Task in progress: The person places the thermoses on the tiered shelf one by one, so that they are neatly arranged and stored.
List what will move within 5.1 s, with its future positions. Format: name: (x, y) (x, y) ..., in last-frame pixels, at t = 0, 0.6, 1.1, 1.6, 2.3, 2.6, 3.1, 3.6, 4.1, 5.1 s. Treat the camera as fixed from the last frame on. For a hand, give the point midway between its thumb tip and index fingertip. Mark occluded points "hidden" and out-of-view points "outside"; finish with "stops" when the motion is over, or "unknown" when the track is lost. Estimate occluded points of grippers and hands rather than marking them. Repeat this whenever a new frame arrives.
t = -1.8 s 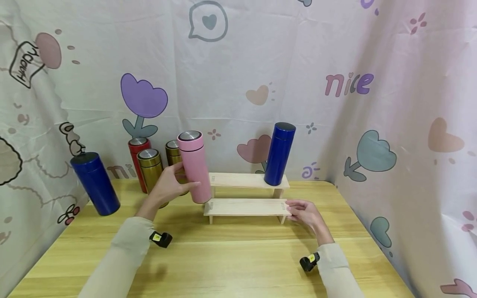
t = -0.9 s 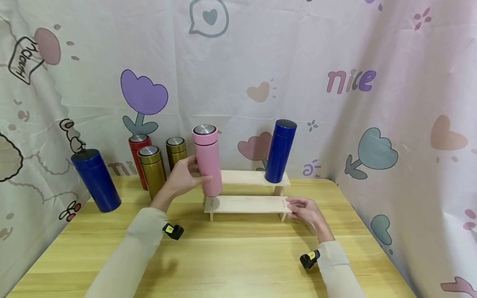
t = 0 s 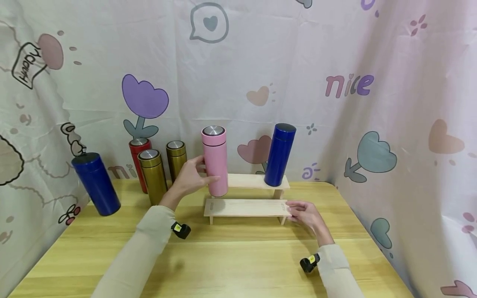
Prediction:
pink thermos: (216, 161) (221, 161) (227, 157) (234, 155) (243, 154) (248, 153) (249, 153) stops
left hand: (210, 169) (216, 168) (222, 164) (229, 161) (238, 160) (242, 158) (244, 158) (246, 158) (245, 159) (240, 159)

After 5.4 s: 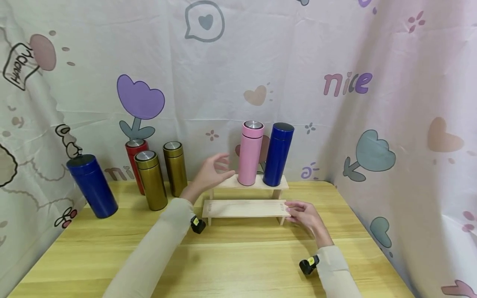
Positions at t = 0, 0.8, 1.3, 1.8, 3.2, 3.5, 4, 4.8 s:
left hand: (227, 164) (189, 182) (164, 191) (140, 194) (139, 186) (141, 186) (145, 186) (146, 186)

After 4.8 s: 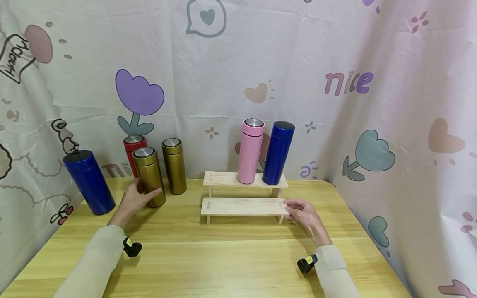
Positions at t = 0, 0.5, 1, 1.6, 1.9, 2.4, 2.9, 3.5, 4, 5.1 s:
gold thermos: (150, 177) (150, 178) (152, 179) (156, 178) (157, 177) (161, 177) (164, 176) (165, 174) (168, 173) (173, 167)
left hand: (144, 183) (145, 184) (145, 184) (149, 185) (151, 184) (154, 182) (158, 182) (161, 180) (164, 177) (168, 172)

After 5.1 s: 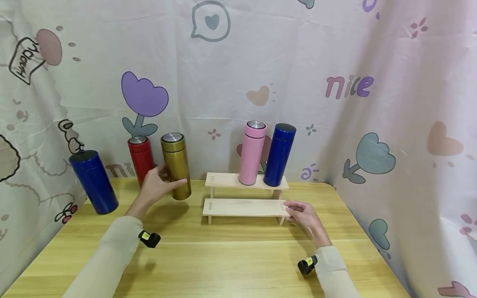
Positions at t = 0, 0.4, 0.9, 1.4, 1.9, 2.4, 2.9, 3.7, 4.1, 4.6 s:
gold thermos: (177, 166) (180, 165) (182, 160) (188, 155) (197, 153) (208, 151) (213, 151) (220, 151) stops
left hand: (171, 172) (173, 171) (177, 166) (182, 160) (192, 158) (201, 156) (206, 155) (215, 155) stops

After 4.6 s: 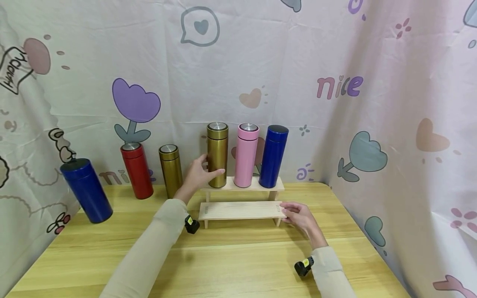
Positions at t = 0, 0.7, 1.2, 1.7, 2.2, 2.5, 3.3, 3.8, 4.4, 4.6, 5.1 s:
left hand: (211, 161) (211, 162) (211, 163) (195, 164) (163, 167) (162, 165) (167, 169) stops

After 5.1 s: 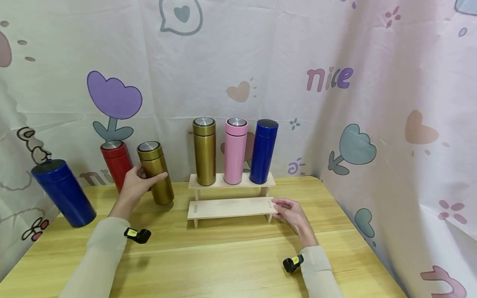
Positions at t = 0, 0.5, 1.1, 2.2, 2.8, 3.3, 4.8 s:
gold thermos: (156, 173) (158, 178) (161, 179) (171, 184) (177, 182) (189, 183) (224, 181)
left hand: (149, 167) (153, 172) (157, 175) (168, 179) (175, 177) (187, 178) (224, 178)

